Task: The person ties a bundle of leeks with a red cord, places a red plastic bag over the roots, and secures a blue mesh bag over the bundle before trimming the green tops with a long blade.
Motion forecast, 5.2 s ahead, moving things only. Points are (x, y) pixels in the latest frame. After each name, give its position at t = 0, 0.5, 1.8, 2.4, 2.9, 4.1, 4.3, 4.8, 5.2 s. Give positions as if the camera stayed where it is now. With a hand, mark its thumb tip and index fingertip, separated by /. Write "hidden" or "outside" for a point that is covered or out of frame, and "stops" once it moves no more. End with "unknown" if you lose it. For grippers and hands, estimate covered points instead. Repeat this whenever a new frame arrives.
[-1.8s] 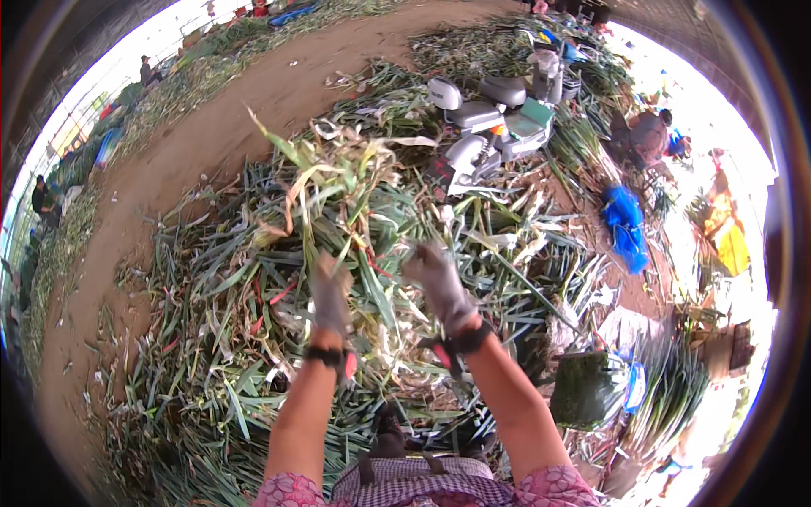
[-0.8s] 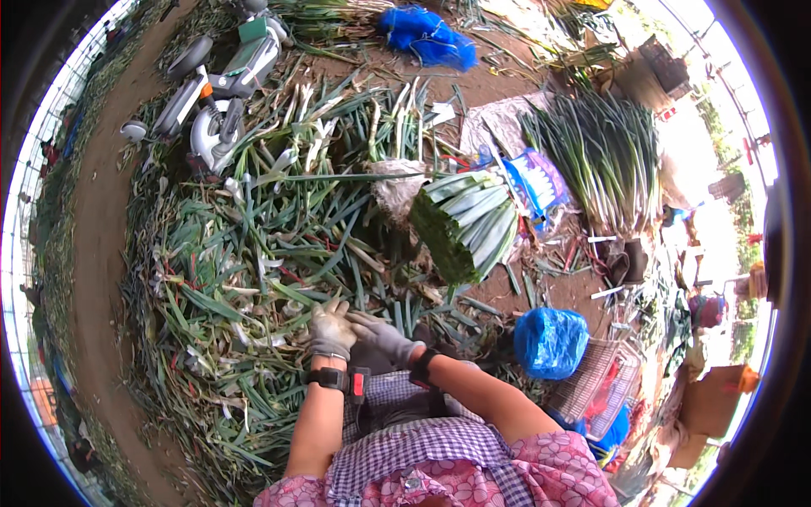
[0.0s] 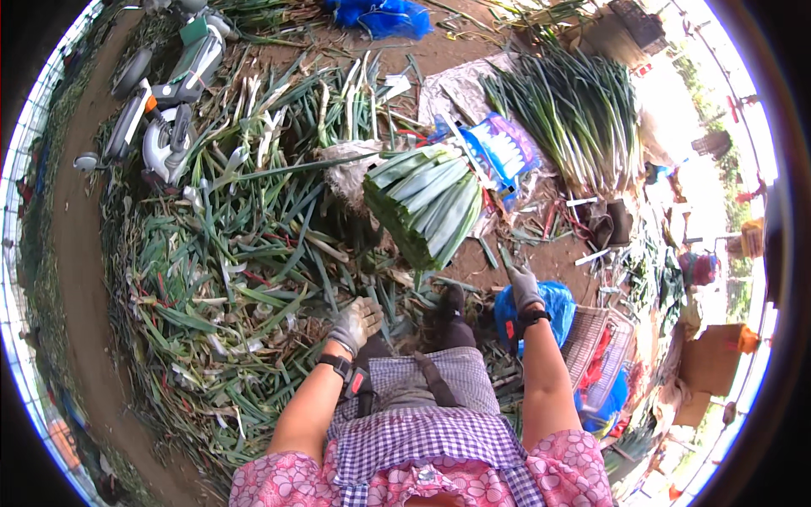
long blade: (470, 157) (469, 150) (378, 196) (414, 286) (426, 269) (429, 260) stops
left hand: (358, 299)/(371, 301) (390, 310)/(392, 310) (390, 277)/(379, 278) (448, 347)/(444, 345) (499, 336)/(496, 333) stops
right hand: (508, 268)/(507, 267) (508, 218)/(519, 198) (419, 206)/(406, 186) (434, 245)/(414, 248) (444, 257)/(431, 254) (449, 261)/(430, 263) (448, 258)/(433, 261) (450, 264)/(431, 264) (446, 262)/(430, 270)

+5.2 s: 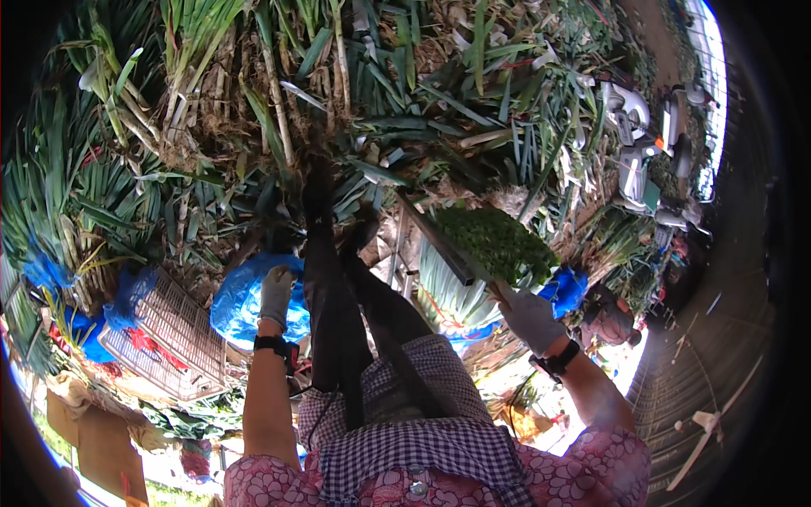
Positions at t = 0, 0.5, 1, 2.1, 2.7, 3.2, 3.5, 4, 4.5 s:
right hand: (501, 302)/(497, 278) (483, 281)/(475, 257) (476, 268)/(467, 247) (485, 277)/(478, 265) (491, 281)/(487, 267) (487, 281)/(483, 261) (483, 272)/(480, 255) stops

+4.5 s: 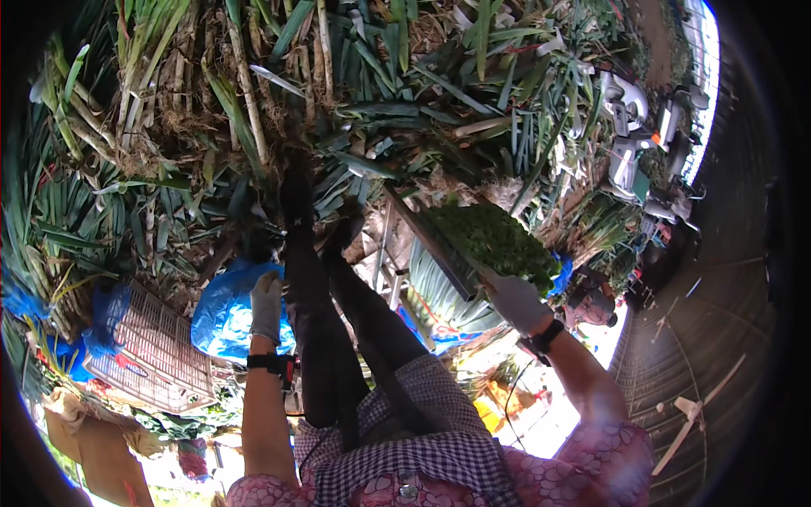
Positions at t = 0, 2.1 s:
long blade: (455, 248) (474, 240)
left hand: (278, 279)/(279, 271) (288, 263)/(289, 253)
right hand: (485, 290)/(483, 272) (506, 278)/(503, 263)

